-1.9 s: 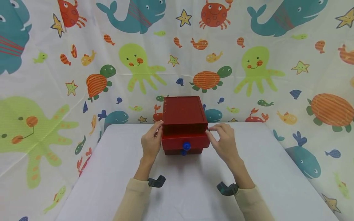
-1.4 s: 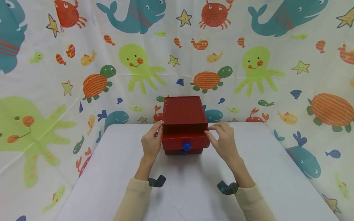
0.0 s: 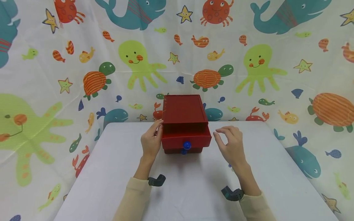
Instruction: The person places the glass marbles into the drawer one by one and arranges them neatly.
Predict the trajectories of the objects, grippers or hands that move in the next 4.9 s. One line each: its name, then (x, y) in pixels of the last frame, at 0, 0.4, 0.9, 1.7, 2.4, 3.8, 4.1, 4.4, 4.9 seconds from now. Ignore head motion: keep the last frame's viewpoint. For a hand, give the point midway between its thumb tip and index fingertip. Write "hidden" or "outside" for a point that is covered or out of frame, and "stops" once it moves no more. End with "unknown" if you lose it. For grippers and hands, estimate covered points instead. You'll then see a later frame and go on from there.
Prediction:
right hand: (213, 133) (216, 135) (218, 139) (221, 143) (224, 147) (228, 155) (229, 157) (230, 159) (230, 161)

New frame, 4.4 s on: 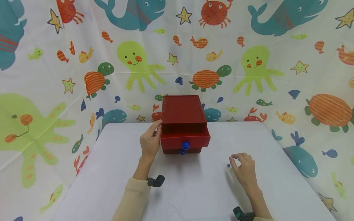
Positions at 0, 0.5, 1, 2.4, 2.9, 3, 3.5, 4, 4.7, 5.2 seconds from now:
blue glass marble: (228, 165) (228, 165) (228, 165) (228, 164) (228, 164) (228, 164) (228, 161) (228, 159) (227, 154) (225, 149)
right hand: (229, 159) (230, 161) (229, 163) (227, 166) (227, 166) (227, 166) (227, 164) (227, 161) (226, 156) (222, 151)

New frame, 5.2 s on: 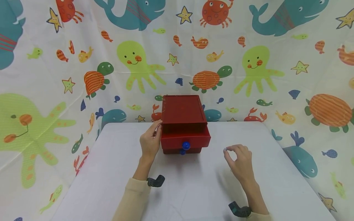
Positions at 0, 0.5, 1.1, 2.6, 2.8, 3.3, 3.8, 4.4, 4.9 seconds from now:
blue glass marble: (225, 149) (222, 141) (215, 134) hidden hidden hidden hidden hidden hidden
right hand: (223, 151) (220, 143) (213, 135) (209, 133) (213, 133) (225, 134) (236, 139) (236, 152) (234, 160)

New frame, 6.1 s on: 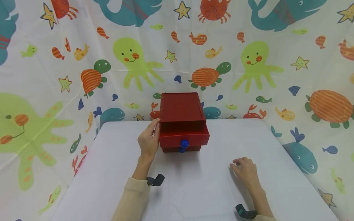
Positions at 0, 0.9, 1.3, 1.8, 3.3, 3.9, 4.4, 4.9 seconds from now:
light green glass marble: (231, 167) (231, 166) (231, 164) (230, 159) (235, 146) (226, 139) (216, 135) (211, 134)
right hand: (230, 165) (230, 167) (230, 166) (229, 161) (232, 148) (223, 141) (213, 137) (207, 136)

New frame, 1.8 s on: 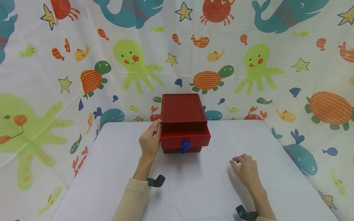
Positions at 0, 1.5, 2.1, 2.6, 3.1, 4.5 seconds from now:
light green glass marble: (231, 160) (236, 147) (228, 141) (217, 137) (212, 135) hidden
right hand: (230, 162) (233, 149) (224, 142) (214, 139) (209, 137) (222, 138)

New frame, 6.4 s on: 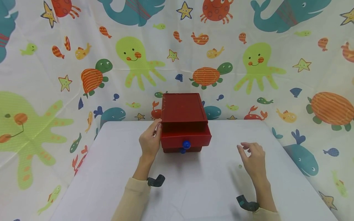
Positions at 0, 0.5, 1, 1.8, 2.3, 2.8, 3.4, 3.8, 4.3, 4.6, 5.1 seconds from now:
green glass marble: (240, 166) (240, 166) (240, 166) (239, 165) (238, 165) (238, 164) (236, 158) (235, 154) (233, 148) (231, 142) (230, 137)
right hand: (238, 146) (238, 151) (238, 156) (238, 164) (237, 168) (236, 167) (234, 160) (234, 156) (232, 150) (229, 144) (227, 139)

